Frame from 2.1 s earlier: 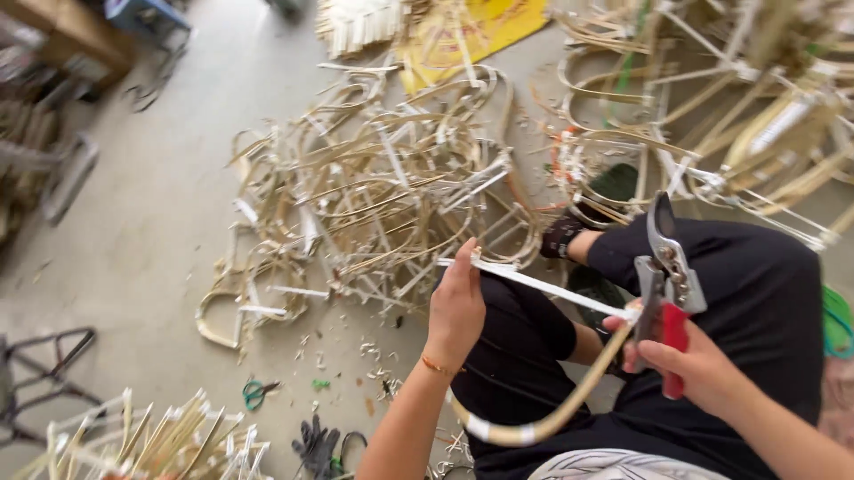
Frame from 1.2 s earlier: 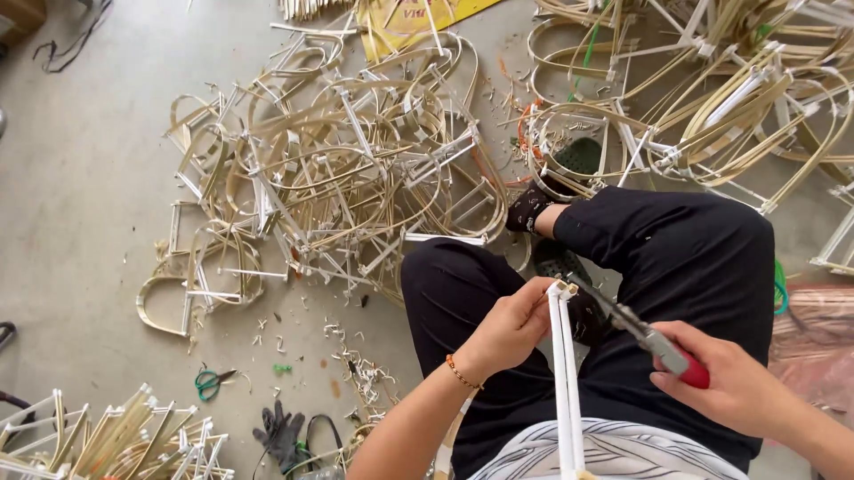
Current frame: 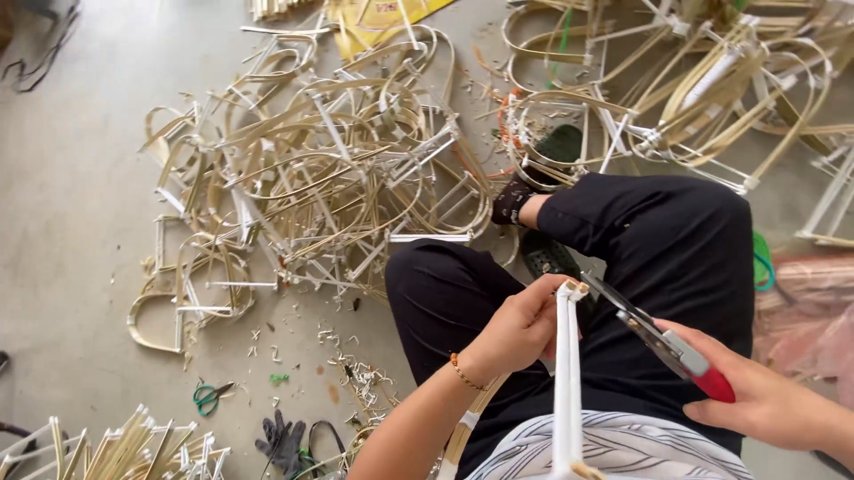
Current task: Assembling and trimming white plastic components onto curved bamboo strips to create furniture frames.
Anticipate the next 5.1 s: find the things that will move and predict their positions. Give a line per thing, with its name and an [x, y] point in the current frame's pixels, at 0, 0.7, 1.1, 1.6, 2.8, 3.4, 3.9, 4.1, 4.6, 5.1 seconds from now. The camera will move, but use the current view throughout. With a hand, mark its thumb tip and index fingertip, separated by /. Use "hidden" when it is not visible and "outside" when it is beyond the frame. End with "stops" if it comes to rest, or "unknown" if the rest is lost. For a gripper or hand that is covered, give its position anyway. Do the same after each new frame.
red-handled pruning shears: [663, 343] [663, 334] [666, 292] [791, 317] hidden hidden hidden hidden hidden hidden
U-shaped bamboo frame with white crossbars: [536, 393] [552, 387] [524, 366] hidden hidden hidden hidden hidden hidden hidden
U-shaped bamboo frame with white crossbars: hidden hidden hidden hidden [591, 116] [613, 254] [600, 307] [607, 325] [572, 294] [551, 340]
left hand: [564, 304]/[584, 290] [595, 298]/[612, 296] [566, 274]/[585, 270] [322, 213]/[301, 203] [575, 99]/[568, 110] [601, 335]/[589, 308] [512, 256]/[512, 242] [519, 255]/[525, 236] [511, 251]/[513, 236] [620, 357]/[622, 340]
right hand: [687, 411]/[660, 324] [672, 378]/[660, 314] [675, 343]/[670, 309] [775, 330]/[783, 342] [726, 207]/[736, 195] [720, 210]/[679, 231] [721, 293]/[698, 317] [718, 360]/[693, 371] [688, 292]/[686, 270] [639, 327]/[658, 352]

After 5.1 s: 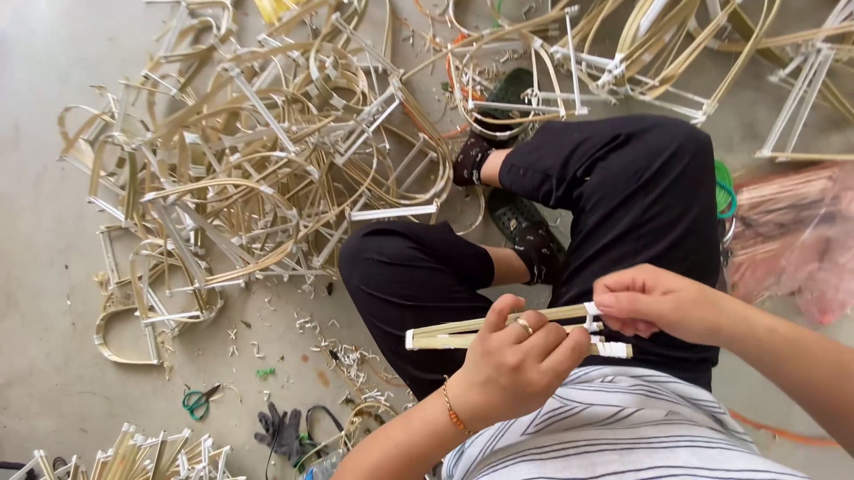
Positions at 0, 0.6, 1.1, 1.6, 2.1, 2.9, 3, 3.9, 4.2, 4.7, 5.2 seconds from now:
red-handled pruning shears: hidden hidden [715, 252] [704, 259] [747, 285] [657, 304] [652, 294] [700, 165] [699, 162] [616, 215] [672, 255]
U-shaped bamboo frame with white crossbars: [514, 333] [514, 333] [538, 292] [442, 267] [554, 325] [617, 365] [615, 362] [625, 224] [658, 245] [547, 318] [594, 342]
left hand: [582, 350]/[582, 332] [594, 360]/[589, 342] [530, 261]/[542, 232] [470, 217]/[470, 196] [579, 249]/[597, 223] [603, 272]/[614, 267] [601, 270]/[613, 264] [582, 249]/[562, 168] [659, 318]/[662, 216] [616, 249]/[618, 231] [583, 243]/[577, 256]
right hand: [604, 302]/[626, 324] [606, 356]/[642, 382] [724, 226]/[728, 223] [689, 277]/[731, 277] [728, 331]/[723, 299] [656, 342]/[642, 290] [655, 325]/[648, 291] [647, 231]/[644, 204] [650, 242]/[643, 211] [587, 276]/[585, 259] [671, 295]/[661, 254]

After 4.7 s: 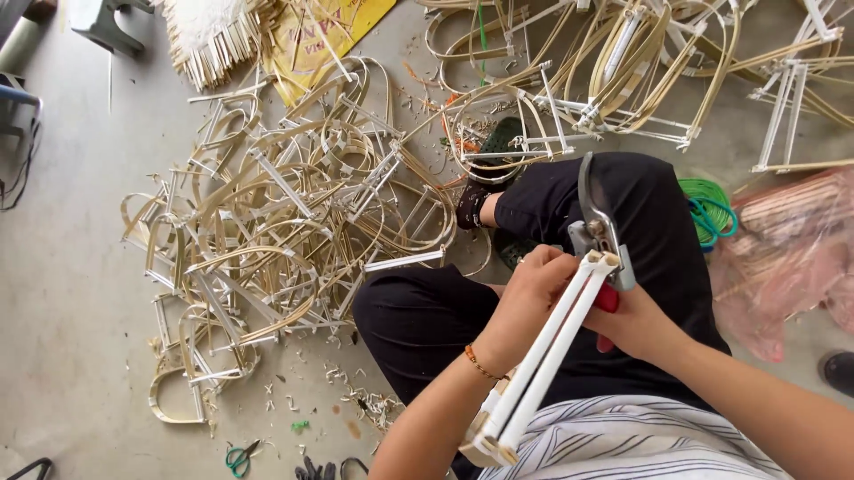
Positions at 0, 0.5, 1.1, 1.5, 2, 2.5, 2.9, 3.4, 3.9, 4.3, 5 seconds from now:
red-handled pruning shears: [600, 251] [658, 289] [640, 308] [644, 315] [659, 321] [636, 299] [649, 257] [771, 299] hidden hidden hidden
U-shaped bamboo frame with white crossbars: [534, 360] [570, 387] [563, 390] [554, 392] [569, 397] [571, 392] [487, 347] [171, 264] hidden hidden hidden
splayed bamboo frame with white crossbars and binding: [500, 123] [500, 123] [500, 123] [500, 123] [500, 123] [500, 123] [500, 123] [500, 123] [500, 123] [514, 88] [581, 123]
left hand: [585, 292]/[586, 274] [550, 289]/[550, 300] [550, 297]/[547, 314] [557, 294]/[553, 328] [572, 294]/[573, 326] [565, 285]/[562, 312] [477, 267]/[503, 266] [354, 279]/[341, 270] [428, 263]/[415, 260] [431, 260]/[418, 258] [447, 165]/[397, 128]
right hand: [577, 313]/[575, 296] [659, 330]/[646, 289] [649, 367]/[645, 346] [673, 373]/[633, 291] [686, 381]/[633, 293] [648, 337]/[628, 287] [655, 303]/[652, 279] [739, 308]/[771, 329] [613, 109]/[612, 92] [519, 106]/[520, 105] outside/[690, 31]

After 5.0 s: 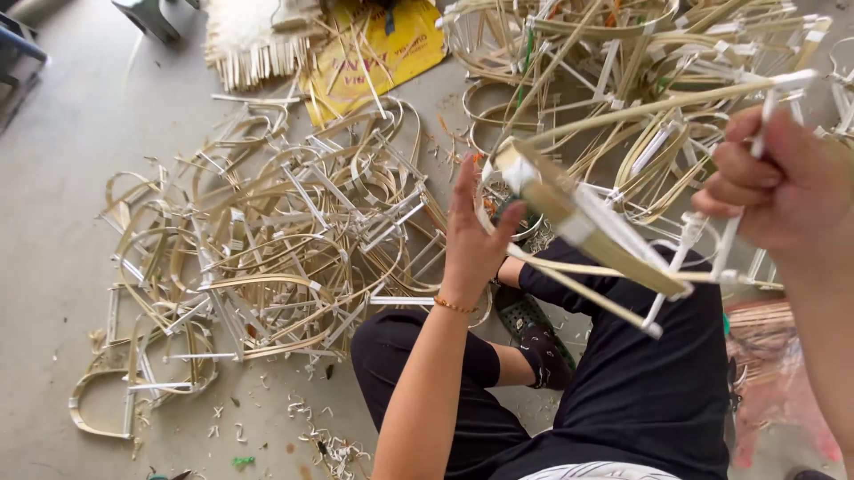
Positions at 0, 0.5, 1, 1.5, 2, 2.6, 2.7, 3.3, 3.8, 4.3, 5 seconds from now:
splayed bamboo frame with white crossbars and binding: [640, 200] [575, 314] [423, 318] [457, 320] [446, 400] [426, 397] [409, 412] [412, 412] [401, 415] [411, 417] [404, 420]
double bamboo arch with white ties: [594, 224] [571, 281] [701, 223] [588, 240] stops
left hand: [507, 208]/[468, 164] [492, 250]/[493, 239] [336, 268]/[345, 258] [359, 282]/[377, 297] [457, 396]/[463, 376] [426, 353]/[429, 339] [448, 330]/[448, 317] [479, 354]/[482, 345] [462, 359]/[461, 355] [472, 372]/[471, 365] [467, 353]/[466, 346]
right hand: [793, 113]/[750, 147] [575, 310]/[606, 243] [735, 188]/[735, 179] [520, 330]/[512, 310] [497, 351]/[501, 374] [447, 338]/[435, 331] [430, 348]/[423, 344] [515, 327]/[497, 309] [545, 365]/[547, 374] [536, 335]/[541, 334] [561, 271]/[555, 263]

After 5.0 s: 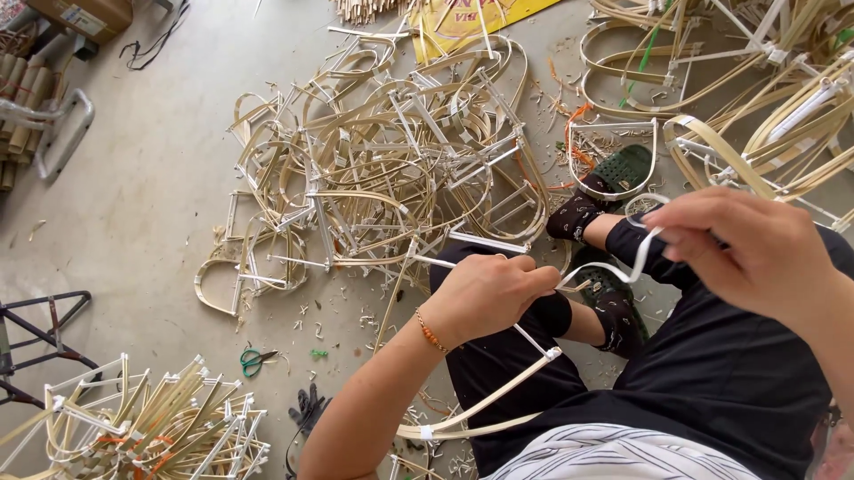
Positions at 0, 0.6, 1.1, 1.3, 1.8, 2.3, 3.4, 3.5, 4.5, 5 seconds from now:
splayed bamboo frame with white crossbars and binding: [474, 340] [476, 336] [475, 338] [476, 342] [472, 345] [474, 349] [471, 349] [471, 351] [467, 343] [455, 307]
left hand: [544, 295]/[544, 288] [558, 299]/[553, 283] [555, 264]/[561, 254] [546, 289]/[558, 279] [554, 303]/[570, 291] [559, 301]/[572, 286] [546, 298]/[564, 285] [550, 301]/[567, 291] [525, 266]/[537, 260] [392, 182]/[395, 174]
right hand: [673, 219]/[667, 207] [640, 231]/[640, 218] [579, 313]/[570, 305] [603, 290]/[600, 280] [584, 310]/[578, 310] [598, 329]/[596, 325] [593, 330]/[594, 331] [600, 296]/[601, 297] [593, 319]/[590, 311] [592, 336]/[579, 332]

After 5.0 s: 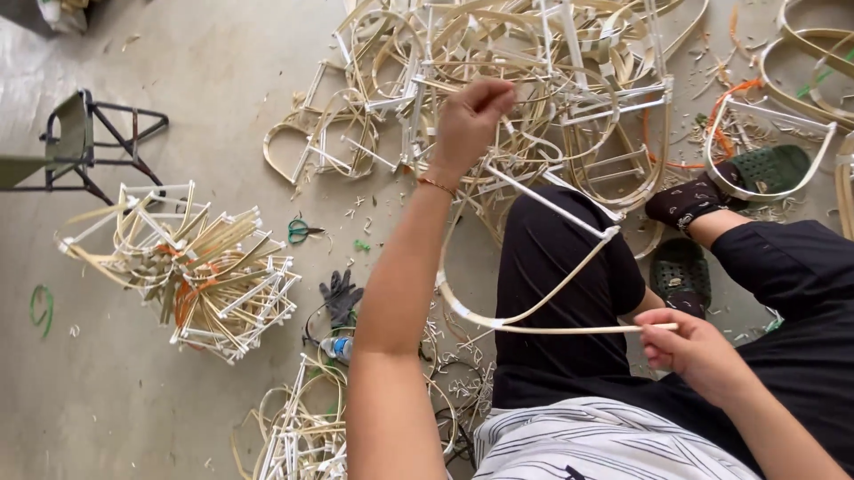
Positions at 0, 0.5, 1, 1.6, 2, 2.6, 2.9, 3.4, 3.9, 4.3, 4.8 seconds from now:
splayed bamboo frame with white crossbars and binding: [523, 253] [582, 289] [575, 304] [569, 326] [545, 312] [493, 326] [510, 351] [523, 349] [529, 345] [527, 339] [542, 337]
left hand: [513, 99]/[519, 90] [616, 203]/[617, 196] [637, 252]/[642, 244] [642, 300]/[651, 288] [599, 284]/[602, 287] [529, 256]/[538, 271] [573, 277]/[573, 290] [597, 287]/[604, 286] [601, 298]/[609, 298] [593, 295]/[603, 297] [599, 302]/[607, 302]
right hand: [650, 330]/[636, 322] [778, 316]/[740, 300] [682, 287]/[654, 261] [669, 300]/[647, 269] [605, 301]/[598, 268] [549, 309]/[530, 297] [576, 339]/[563, 330] [604, 324]/[583, 326] [615, 323]/[617, 296] [611, 295]/[601, 297] [644, 342]/[648, 339]

